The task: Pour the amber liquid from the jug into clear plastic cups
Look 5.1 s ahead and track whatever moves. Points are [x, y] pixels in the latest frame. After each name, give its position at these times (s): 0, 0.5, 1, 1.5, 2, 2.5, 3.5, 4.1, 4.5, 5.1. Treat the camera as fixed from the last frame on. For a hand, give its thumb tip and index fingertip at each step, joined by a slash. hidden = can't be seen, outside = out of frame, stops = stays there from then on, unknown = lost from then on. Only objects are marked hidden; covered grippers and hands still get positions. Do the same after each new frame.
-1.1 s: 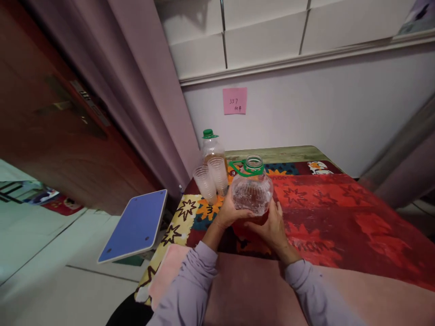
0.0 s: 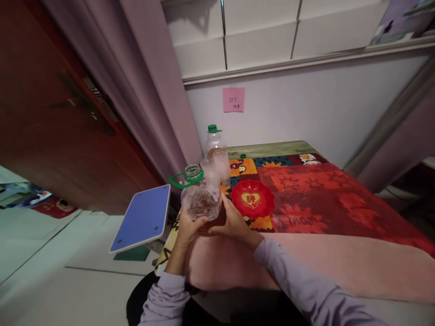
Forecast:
red scalloped plate: [251, 198] [251, 198] [259, 200] [270, 192] [259, 202] stops
clear plastic cup: hidden hidden hidden hidden hidden hidden hidden [223, 161] [221, 160] [221, 143]
left hand: [207, 215]/[194, 195] [220, 225]/[196, 210] [220, 224]/[196, 211] [220, 223]/[196, 209] [220, 224]/[195, 208] [220, 225]/[196, 209] [218, 221]/[193, 205] stops
right hand: [206, 234]/[221, 191] [271, 196]/[274, 192] [274, 198]/[274, 192] [286, 194]/[287, 189] [275, 198]/[277, 193] [275, 199]/[279, 193] [244, 171]/[243, 167] [226, 159]/[223, 154] [222, 159]/[223, 162] [225, 144]/[225, 144]

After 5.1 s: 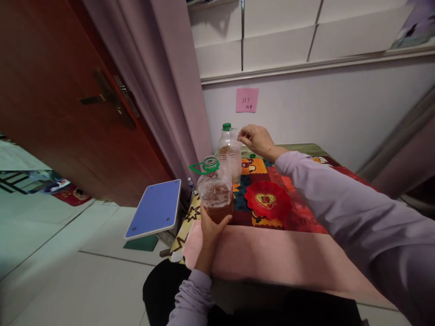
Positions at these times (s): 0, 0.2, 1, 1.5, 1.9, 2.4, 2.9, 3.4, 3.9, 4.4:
clear plastic cup: [236, 139] [258, 168] [265, 192] [265, 192] [268, 192] stops
right hand: [240, 140]/[240, 140] [263, 166]/[262, 168] [272, 195]/[268, 192] [272, 195]/[267, 192] [284, 204]/[284, 210] [279, 226]/[286, 239] [281, 227]/[283, 235] [304, 170]/[293, 198] [327, 164]/[300, 196] unknown

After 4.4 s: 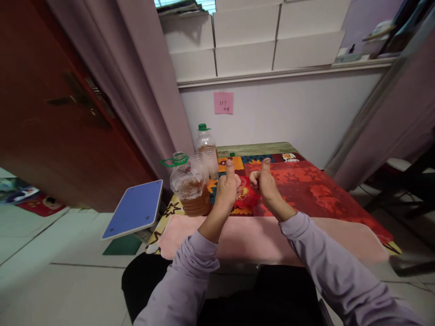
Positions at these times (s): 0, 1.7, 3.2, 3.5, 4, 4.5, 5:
open clear jug with green handle: [190, 187] [184, 186] [200, 186] [203, 186] [196, 190] [195, 196] [196, 194]
left hand: [227, 160]/[235, 189] [189, 201]/[177, 190] [196, 204]/[186, 184] [200, 205]/[191, 183] [182, 199]/[173, 188] [162, 207]/[171, 202] [166, 205]/[172, 199]

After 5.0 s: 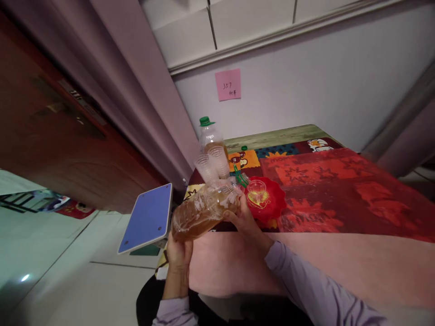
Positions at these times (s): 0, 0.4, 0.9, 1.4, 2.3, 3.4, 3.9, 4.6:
left hand: [174, 220]/[180, 212] [170, 221]/[177, 211] [165, 223]/[177, 213] [162, 224]/[176, 212] [164, 225]/[177, 213] [166, 228]/[178, 213] stops
right hand: [224, 212]/[231, 188] [226, 209]/[232, 186] [227, 207]/[231, 189] [227, 208]/[234, 189] [229, 205]/[233, 190] stops

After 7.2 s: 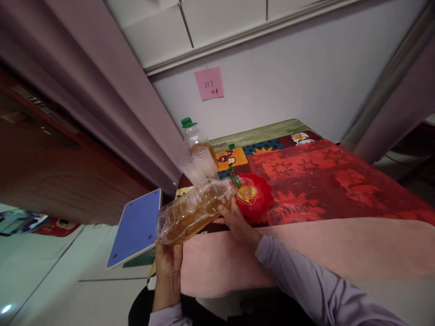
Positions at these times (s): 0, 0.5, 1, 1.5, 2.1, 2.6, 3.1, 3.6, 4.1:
open clear jug with green handle: [194, 211] [194, 211] [193, 211] [194, 211] [197, 209] [203, 206] [184, 204] [179, 203] [178, 202]
left hand: [156, 238]/[167, 217] [156, 239]/[168, 218] [155, 237]/[167, 219] [156, 238]/[168, 217] [158, 236]/[169, 214] [178, 224]/[187, 213] [174, 231]/[177, 212] [188, 225]/[180, 214] [189, 224]/[180, 214]
right hand: [217, 205]/[223, 189] [217, 205]/[223, 188] [217, 205]/[224, 187] [218, 204]/[223, 189] [218, 208]/[223, 186] [207, 220]/[225, 180] [185, 221]/[191, 185] [216, 214]/[214, 191] [246, 194]/[251, 174]

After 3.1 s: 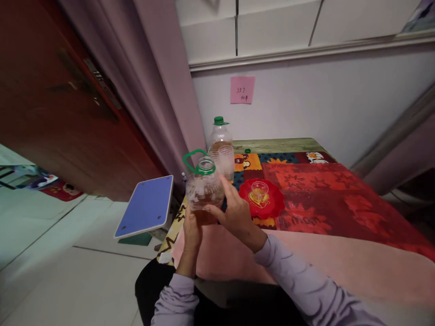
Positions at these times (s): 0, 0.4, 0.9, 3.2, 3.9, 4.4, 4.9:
open clear jug with green handle: [205, 191] [197, 190] [196, 189] hidden [198, 192] stops
clear plastic cup: [259, 192] [259, 192] [259, 191] [338, 162] [336, 171] stops
clear plastic cup: hidden hidden hidden hidden [225, 162] [214, 160] [213, 157]
left hand: [192, 213]/[193, 198] [204, 212]/[194, 200] [204, 210]/[194, 200] unknown
right hand: [207, 205]/[219, 175] [234, 206]/[235, 185] [259, 196]/[265, 179] [332, 152]/[350, 146] [232, 158]/[230, 159] [216, 161]/[217, 163] [217, 159]/[216, 160]

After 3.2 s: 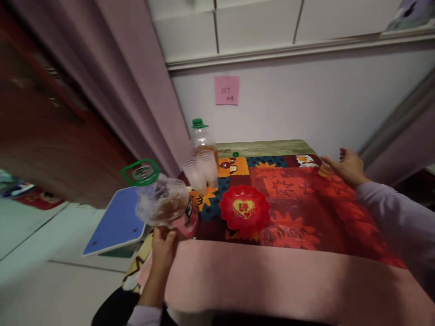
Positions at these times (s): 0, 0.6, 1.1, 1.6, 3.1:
clear plastic cup: [327, 168] [324, 180] stops
clear plastic cup: hidden [202, 171] [192, 169] [190, 165] [243, 201]
right hand: [321, 157]/[339, 150] [210, 166]/[208, 167] [194, 169]/[196, 171] [195, 168]/[194, 168] [242, 204]/[247, 187]

